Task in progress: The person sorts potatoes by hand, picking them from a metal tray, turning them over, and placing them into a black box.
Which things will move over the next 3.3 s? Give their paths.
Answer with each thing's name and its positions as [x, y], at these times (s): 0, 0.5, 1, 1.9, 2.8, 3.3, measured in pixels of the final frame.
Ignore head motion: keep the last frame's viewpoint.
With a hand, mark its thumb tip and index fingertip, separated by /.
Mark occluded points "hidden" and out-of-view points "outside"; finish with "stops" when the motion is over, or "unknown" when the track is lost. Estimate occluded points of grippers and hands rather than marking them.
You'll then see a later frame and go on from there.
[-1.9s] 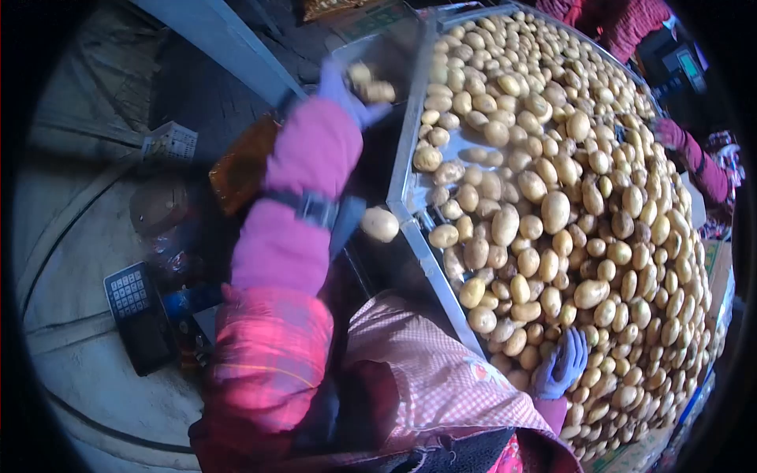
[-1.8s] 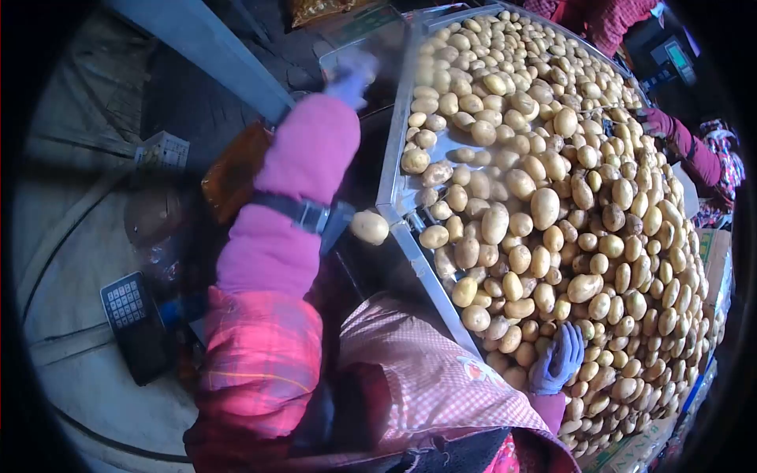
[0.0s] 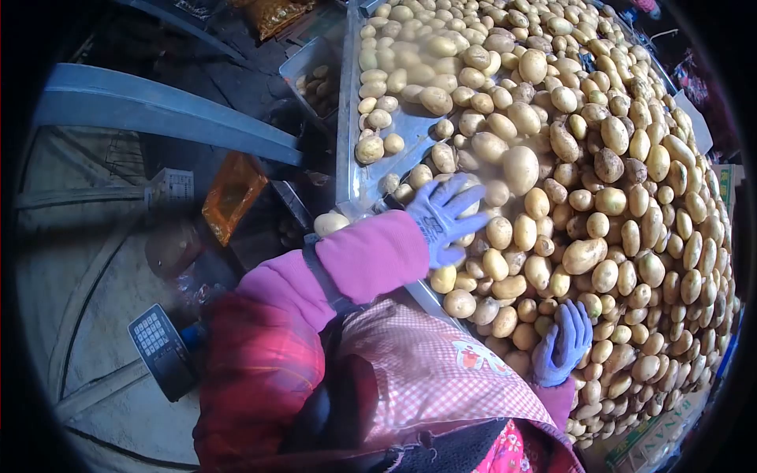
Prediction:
left hand: [462, 240]/[484, 210] [445, 158]/[456, 126] [378, 168]/[381, 143] [435, 221]/[449, 184] [385, 74]/[377, 47] [387, 82]/[379, 80]

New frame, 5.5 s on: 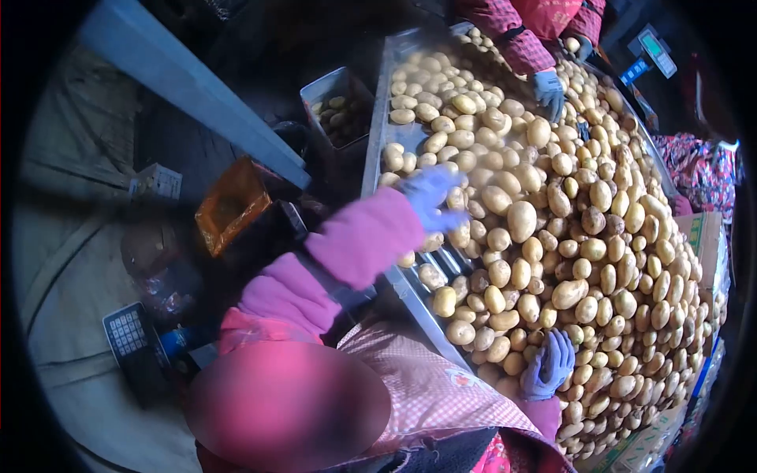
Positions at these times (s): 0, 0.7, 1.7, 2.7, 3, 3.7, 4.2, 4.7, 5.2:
pale oval potato: hidden hidden hidden [482, 212] [480, 250] [298, 232] [233, 288] [243, 296] [217, 216]
yellow oval potato: hidden hidden hidden hidden hidden [330, 252] [258, 292] [263, 300] [231, 212]
left hand: [457, 213]/[456, 175] [516, 240]/[527, 222] [509, 222]/[510, 194] [494, 218]/[479, 205] [483, 258]/[481, 234] [276, 222]/[313, 223] [215, 290]/[239, 279] [224, 294]/[245, 287] [239, 226]/[247, 217]
right hand: [541, 352]/[550, 334] [543, 350]/[552, 332] [544, 354]/[554, 337] [546, 355]/[555, 338] [545, 353]/[554, 336] [541, 349]/[552, 333] [551, 340]/[557, 328] [547, 342]/[553, 328] [545, 343]/[550, 329]

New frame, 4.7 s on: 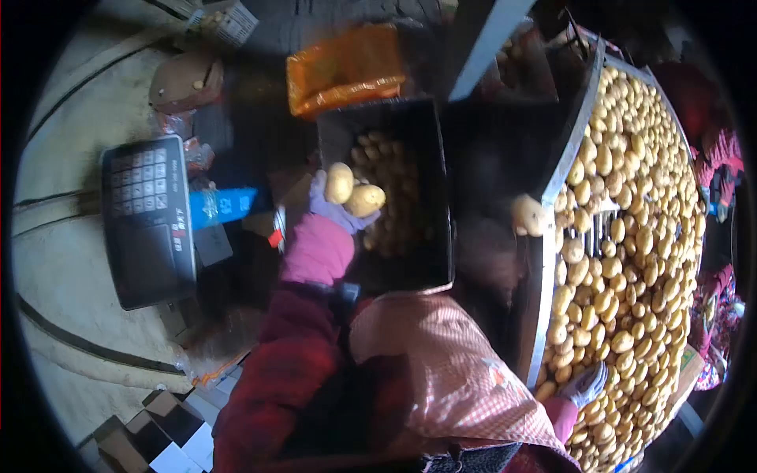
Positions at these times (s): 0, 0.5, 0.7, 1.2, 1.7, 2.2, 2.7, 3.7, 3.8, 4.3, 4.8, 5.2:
pale oval potato: [339, 182] [378, 71] hidden hidden hidden hidden hidden hidden hidden hidden hidden hidden
yellow oval potato: [365, 200] [399, 76] hidden hidden hidden hidden hidden hidden hidden hidden hidden hidden
pale oval potato: hidden hidden hidden hidden hidden hidden [579, 195] [578, 192] [579, 192] [585, 186] [605, 194] [550, 196]
yellow oval potato: hidden hidden hidden hidden hidden hidden hidden hidden hidden [598, 167] [599, 160] [539, 160]
round yellow potato: hidden hidden hidden hidden hidden hidden hidden hidden hidden hidden [625, 172] [589, 156]
left hand: [314, 169]/[346, 172] [405, 100]/[409, 94] [545, 227]/[558, 188] [565, 308]/[580, 278] [571, 300]/[583, 277] [582, 291]/[589, 278] [585, 162]/[587, 174] [589, 154]/[586, 171] [592, 155]/[589, 173] [594, 134]/[596, 157] [610, 127]/[616, 156] [541, 119]/[556, 136]
right hand: [592, 370]/[602, 362] [593, 370]/[603, 362] [594, 372]/[604, 362] [608, 328]/[621, 315] [604, 170]/[609, 151] [604, 172]/[609, 160] [636, 219]/[651, 208] [604, 168]/[605, 166] [616, 176]/[613, 171] [613, 161]/[618, 141] [623, 176]/[620, 138] [610, 146]/[577, 139]

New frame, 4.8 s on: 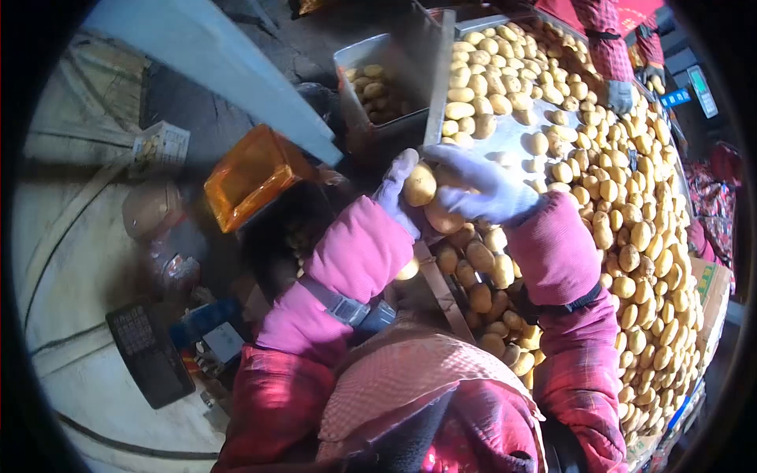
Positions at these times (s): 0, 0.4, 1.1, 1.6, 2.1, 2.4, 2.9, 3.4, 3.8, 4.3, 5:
pale oval potato: [444, 215] [359, 262] [281, 319] hidden hidden hidden hidden hidden hidden hidden hidden
yellow oval potato: [419, 184] [334, 237] hidden hidden hidden hidden hidden hidden hidden hidden hidden
round yellow potato: [453, 180] [402, 190] hidden hidden hidden hidden hidden hidden hidden hidden hidden
large yellow potato: hidden hidden hidden hidden [499, 206] [436, 219] [426, 250] [447, 297] [458, 289] [452, 289] [431, 246]
left hand: [403, 148]/[455, 158] [303, 211]/[353, 197] [257, 283]/[266, 283] [268, 191]/[280, 177] [451, 185]/[458, 177] [416, 185]/[446, 183] [399, 213]/[437, 208] [441, 253]/[467, 263] [461, 247]/[479, 260] [454, 247]/[474, 253] [405, 186]/[454, 183]
right hand: [448, 188]/[433, 143] [415, 166]/[387, 178] [444, 252]/[431, 239] [557, 260]/[572, 228] [514, 212]/[514, 183] [533, 310]/[532, 273] [508, 258]/[491, 223] [568, 202]/[573, 187] [532, 182]/[531, 160] [530, 158]/[537, 141] [495, 138]/[498, 110]

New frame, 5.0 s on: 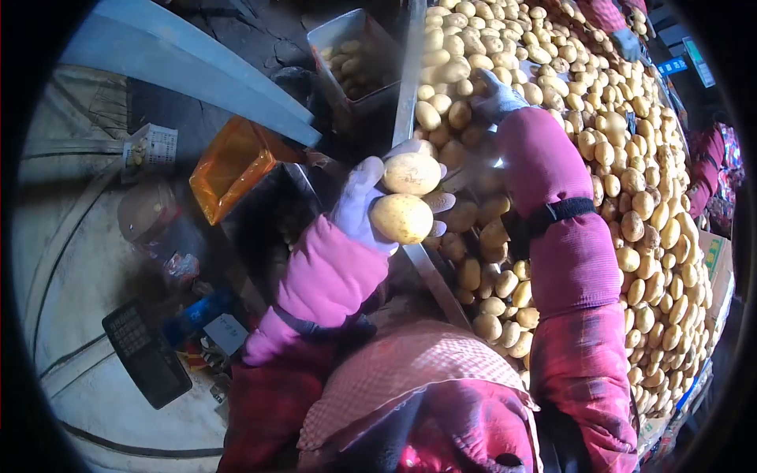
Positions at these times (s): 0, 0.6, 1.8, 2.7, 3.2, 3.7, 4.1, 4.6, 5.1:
large yellow potato: [401, 219] [307, 287] [259, 328] [231, 328] [308, 234] [269, 196] [220, 175] hidden hidden
tan oval potato: [410, 174] [301, 246] hidden hidden hidden hidden hidden hidden hidden
long yellow potato: hidden [401, 176] [275, 288] [208, 298] [300, 197] hidden hidden hidden hidden
left hand: [363, 154]/[424, 148] [263, 231]/[319, 224] [222, 299]/[252, 287] [196, 311]/[209, 274] [283, 190]/[308, 189] [237, 189]/[265, 179] [236, 186]/[257, 180] [321, 209]/[333, 198] [308, 233]/[324, 223]
right hand: [478, 102]/[479, 72] [428, 194]/[396, 121] [283, 241]/[255, 252] [345, 231]/[340, 208] [409, 272]/[402, 235] [410, 281]/[398, 234] [416, 282]/[413, 239] [462, 211]/[436, 192] [519, 220]/[526, 172]

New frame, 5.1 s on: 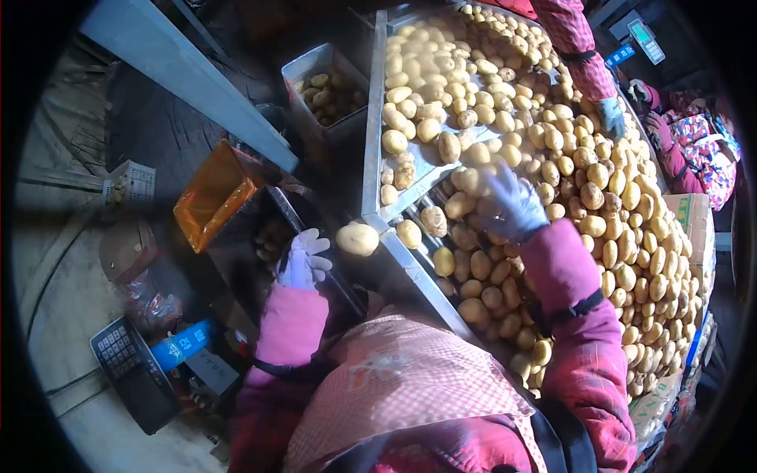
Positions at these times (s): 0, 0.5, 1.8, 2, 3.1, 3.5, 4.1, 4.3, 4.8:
large tan potato: hidden hidden [384, 218] [393, 222] [306, 263] hidden hidden hidden hidden
round tan potato: hidden hidden [384, 182] [390, 185] [282, 230] hidden hidden hidden hidden
blemished oval potato: hidden hidden hidden hidden hidden [246, 308] [368, 215] [371, 234] [290, 262]
yellow oval potato: hidden hidden hidden hidden hidden hidden hidden [425, 184] [292, 230]
left hand: [296, 237]/[309, 231] [404, 159]/[409, 139] [352, 168]/[394, 170] [344, 172]/[388, 165] [251, 215]/[310, 198] [223, 283]/[239, 270] [337, 194]/[379, 193] [343, 194]/[386, 199] [266, 235]/[292, 207]
right hand: [484, 207]/[483, 162] [473, 155]/[469, 139] [456, 266]/[447, 223] [444, 235]/[432, 197] [495, 224]/[490, 196] [504, 221]/[506, 191] [467, 164]/[460, 149] [436, 163]/[416, 165] [511, 238]/[509, 220]

